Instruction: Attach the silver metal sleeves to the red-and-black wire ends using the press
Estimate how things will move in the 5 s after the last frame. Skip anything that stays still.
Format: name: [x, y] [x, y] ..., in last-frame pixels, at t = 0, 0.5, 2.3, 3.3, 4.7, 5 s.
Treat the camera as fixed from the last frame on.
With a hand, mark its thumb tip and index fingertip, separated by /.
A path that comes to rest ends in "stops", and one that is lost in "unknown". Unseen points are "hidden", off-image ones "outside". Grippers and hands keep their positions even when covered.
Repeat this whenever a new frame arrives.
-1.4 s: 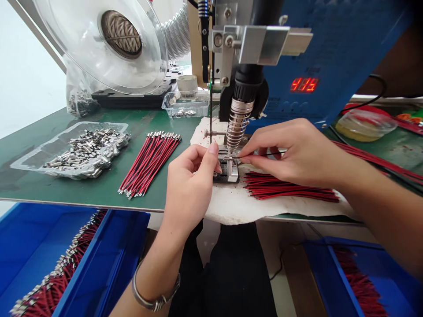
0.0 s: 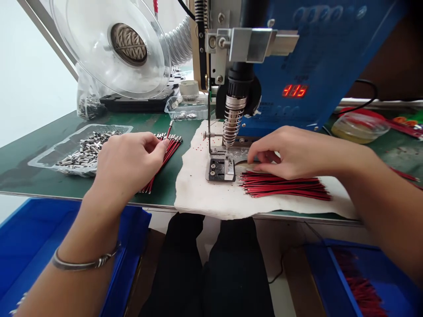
red-and-black wire: [164, 144] [153, 160] hidden hidden hidden hidden
left hand: [170, 142]/[165, 156] [161, 143]/[149, 155] unknown
right hand: [256, 168]/[255, 169] [262, 173]/[259, 178] [246, 158]/[236, 161] [234, 158]/[237, 164] stops

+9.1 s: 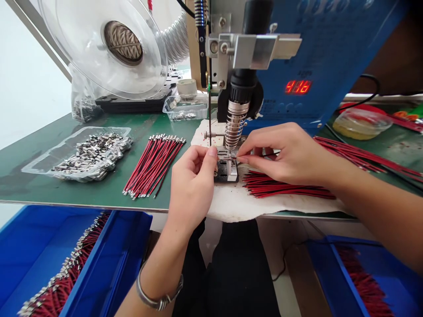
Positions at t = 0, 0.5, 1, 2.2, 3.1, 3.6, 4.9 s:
red-and-black wire: [254, 157] [254, 157] [254, 157] [183, 165] hidden hidden hidden
silver metal sleeve: [222, 158] [222, 159] [222, 159] [158, 114] hidden hidden hidden
left hand: [219, 147]/[216, 166] [220, 147]/[217, 167] [219, 148]/[217, 168] [186, 155]/[192, 161] [150, 135]/[139, 148] [126, 146]/[107, 149] [111, 137]/[97, 146]
right hand: [243, 159]/[241, 167] [242, 159]/[241, 165] [242, 159]/[242, 165] [258, 171]/[259, 177] [260, 175]/[259, 181] [246, 162]/[243, 163] [247, 160]/[239, 165]

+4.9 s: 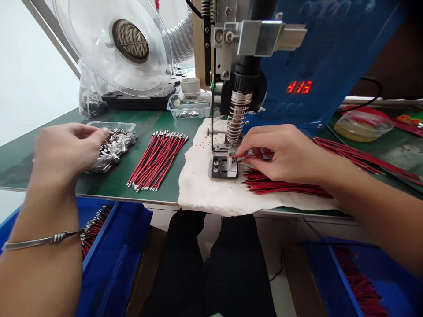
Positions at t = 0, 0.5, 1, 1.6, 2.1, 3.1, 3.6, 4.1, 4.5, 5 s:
silver metal sleeve: hidden [200, 147] [220, 149] [219, 148] [226, 152] stops
left hand: [117, 132]/[103, 140] [199, 139]/[200, 138] [222, 149]/[217, 148] [222, 147]/[219, 148] [228, 151]/[226, 151] stops
right hand: [247, 158]/[239, 162] [248, 159]/[240, 164] [241, 158]/[240, 164] [239, 156]/[240, 163] stops

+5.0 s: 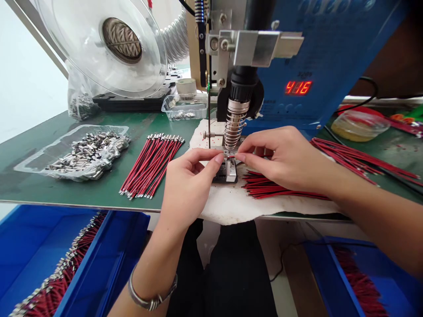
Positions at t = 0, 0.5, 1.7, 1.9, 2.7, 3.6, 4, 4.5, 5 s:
red-and-black wire: [253, 156] [254, 157] [253, 157] [254, 157] [254, 157] [253, 160] [254, 163] [266, 179] [160, 163]
silver metal sleeve: [225, 156] [224, 157] [221, 160] [222, 160] [222, 160] [223, 166] [225, 169] [224, 180] [152, 117]
left hand: [227, 156]/[223, 157] [226, 156]/[222, 159] [223, 150]/[218, 167] [223, 150]/[218, 168] [221, 151]/[218, 169] [202, 145]/[209, 171] [195, 145]/[207, 172] [259, 186]/[270, 199] [158, 150]/[155, 161]
right hand: [238, 157]/[240, 165] [239, 161]/[238, 166] [242, 160]/[239, 168] [241, 160]/[240, 169] [242, 160]/[241, 167] [244, 165]/[239, 168] [246, 167]/[243, 173] [245, 183]/[252, 187] [261, 165]/[264, 170]

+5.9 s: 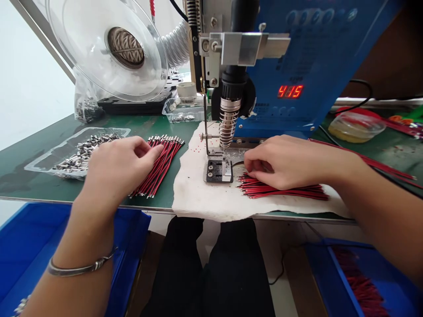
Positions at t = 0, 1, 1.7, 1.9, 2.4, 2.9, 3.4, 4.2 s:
red-and-black wire: hidden hidden hidden [252, 166] [249, 157] stops
silver metal sleeve: hidden hidden hidden [191, 157] [217, 155] [218, 155] [221, 157] [221, 156]
left hand: [165, 148]/[153, 160] [121, 149]/[112, 153] [119, 136]/[113, 130] [192, 153]/[186, 152] [213, 157]/[220, 160] [217, 153]/[216, 152] [223, 156]/[221, 154] [224, 156]/[220, 155]
right hand: [257, 172]/[258, 177] [256, 181]/[256, 183] [255, 176]/[250, 179] [252, 172]/[248, 173] [237, 158]/[233, 161] [236, 160]/[233, 165] [235, 158]/[231, 164] [233, 156]/[233, 164]

